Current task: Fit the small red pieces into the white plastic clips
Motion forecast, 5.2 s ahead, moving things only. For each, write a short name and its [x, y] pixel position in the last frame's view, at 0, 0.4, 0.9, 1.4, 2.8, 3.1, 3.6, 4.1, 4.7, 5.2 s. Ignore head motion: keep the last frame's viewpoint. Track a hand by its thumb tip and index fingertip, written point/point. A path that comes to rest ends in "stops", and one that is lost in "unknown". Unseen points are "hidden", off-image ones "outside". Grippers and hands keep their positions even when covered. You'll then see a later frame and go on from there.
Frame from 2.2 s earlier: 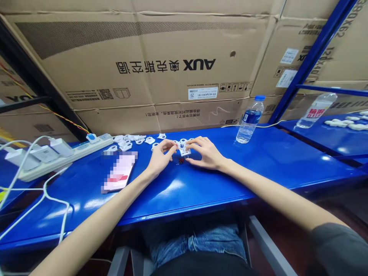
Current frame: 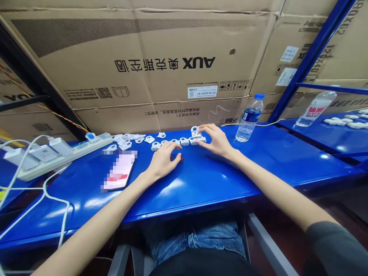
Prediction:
white plastic clip: [195, 132] [210, 132] [209, 138] [207, 138] hidden hidden hidden hidden hidden [208, 139]
white plastic clip: [201, 140] [201, 140] [201, 140] [201, 140] hidden hidden hidden hidden [198, 143] [185, 144]
left hand: [180, 154]/[183, 150] [181, 162]/[183, 160] [182, 160]/[183, 161] [183, 159]/[184, 159] [163, 150]/[165, 150] [164, 150]/[165, 150] [174, 153]/[177, 154] [178, 152]/[180, 153] [176, 148]/[179, 145] [178, 146]/[180, 146]
right hand: [196, 141]/[197, 135] [210, 137]/[211, 132] [211, 142]/[208, 137] [210, 143]/[206, 138] [195, 150]/[189, 144] [194, 151]/[189, 144] [196, 150]/[191, 141] [196, 149]/[192, 141] [201, 148]/[196, 141] [192, 150]/[182, 142]

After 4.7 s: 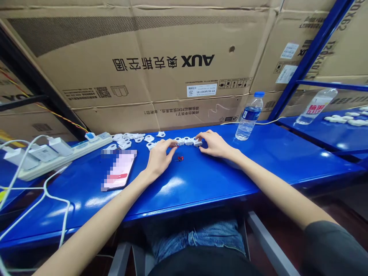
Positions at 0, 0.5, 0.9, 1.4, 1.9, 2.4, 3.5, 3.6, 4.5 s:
white plastic clip: [197, 142] [184, 143] [182, 146] [182, 146] [182, 138] [198, 136] stops
left hand: [176, 147]/[179, 144] [178, 145]/[180, 145] [178, 145]/[178, 146] [179, 146]/[180, 146] [177, 145]/[180, 142] [181, 159]/[183, 158] [177, 153]/[180, 152] [177, 152]/[180, 151] [178, 148]/[180, 149]
right hand: [201, 147]/[195, 140] [191, 149]/[182, 141] [188, 151]/[181, 145] [186, 152]/[182, 149] [189, 148]/[185, 145] [201, 141]/[199, 136] [196, 145]/[192, 138] [193, 147]/[190, 140] [192, 154]/[192, 150]

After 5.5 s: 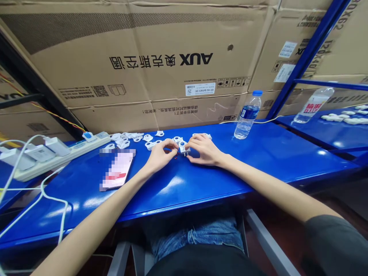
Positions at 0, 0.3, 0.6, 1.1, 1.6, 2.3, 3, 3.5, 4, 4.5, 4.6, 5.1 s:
white plastic clip: [184, 147] [183, 147] [182, 147] [181, 148] [182, 148] [181, 145] [190, 132] [188, 138] stops
left hand: [178, 149]/[179, 149] [179, 146]/[179, 146] [180, 146]/[180, 146] [179, 145]/[180, 145] [180, 145]/[180, 146] [180, 144]/[177, 144] [177, 149]/[178, 151] [177, 157]/[178, 156] [178, 151]/[179, 149] [176, 152]/[179, 154] [176, 152]/[178, 154] [175, 149]/[178, 148]
right hand: [188, 155]/[186, 151] [187, 153]/[185, 149] [186, 153]/[184, 150] [185, 153]/[183, 151] [186, 153]/[184, 150] [186, 152]/[183, 150] [193, 140]/[192, 138] [192, 142]/[190, 140] [191, 143]/[190, 139] [186, 147]/[180, 142] [186, 147]/[181, 143] [188, 151]/[183, 146]

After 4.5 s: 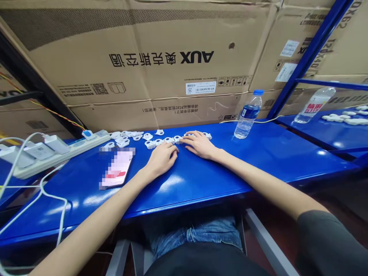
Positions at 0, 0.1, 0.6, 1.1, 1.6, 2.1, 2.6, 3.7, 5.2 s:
white plastic clip: [178, 140] [178, 139] [181, 143] [182, 146] [184, 146] [184, 146] [183, 146] [182, 146] [179, 139]
left hand: [176, 151]/[178, 153] [176, 151]/[178, 153] [175, 148]/[178, 147] [175, 144]/[176, 144] [177, 143]/[173, 143] [178, 146]/[178, 146] [176, 145]/[177, 144] [180, 146]/[179, 146] [172, 152]/[173, 154]
right hand: [185, 146]/[179, 141] [186, 146]/[181, 142] [187, 150]/[183, 145] [186, 153]/[183, 149] [187, 152]/[183, 149] [187, 152]/[183, 149] [187, 152]/[183, 149] [185, 152]/[182, 148] [183, 139]/[183, 138]

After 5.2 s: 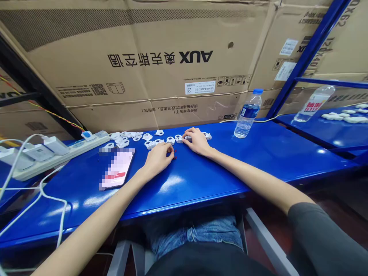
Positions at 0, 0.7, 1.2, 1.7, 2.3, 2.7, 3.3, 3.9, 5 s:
left hand: [172, 152]/[173, 154] [169, 148]/[171, 149] [165, 144]/[167, 143] [168, 139]/[167, 139] [168, 139]/[165, 139] [164, 137]/[161, 138] [165, 137]/[163, 135] [158, 146]/[158, 144] [165, 141]/[165, 139]
right hand: [183, 139]/[183, 138] [174, 144]/[172, 138] [172, 143]/[171, 142] [174, 142]/[170, 140] [174, 140]/[170, 139] [173, 140]/[170, 138] [173, 140]/[170, 138] [172, 144]/[173, 142] [172, 143]/[170, 138]

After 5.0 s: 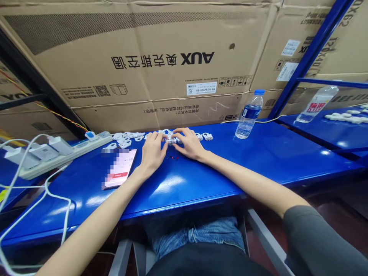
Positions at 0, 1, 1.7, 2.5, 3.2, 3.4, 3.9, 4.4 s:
left hand: [167, 141]/[167, 139] [169, 152]/[172, 149] [170, 148]/[171, 149] [169, 140]/[170, 140] [167, 139]/[169, 137] [169, 143]/[169, 140] [163, 139]/[163, 139] [159, 143]/[159, 144]
right hand: [174, 143]/[171, 138] [179, 143]/[177, 137] [181, 143]/[179, 137] [177, 147]/[174, 141] [176, 145]/[175, 139] stops

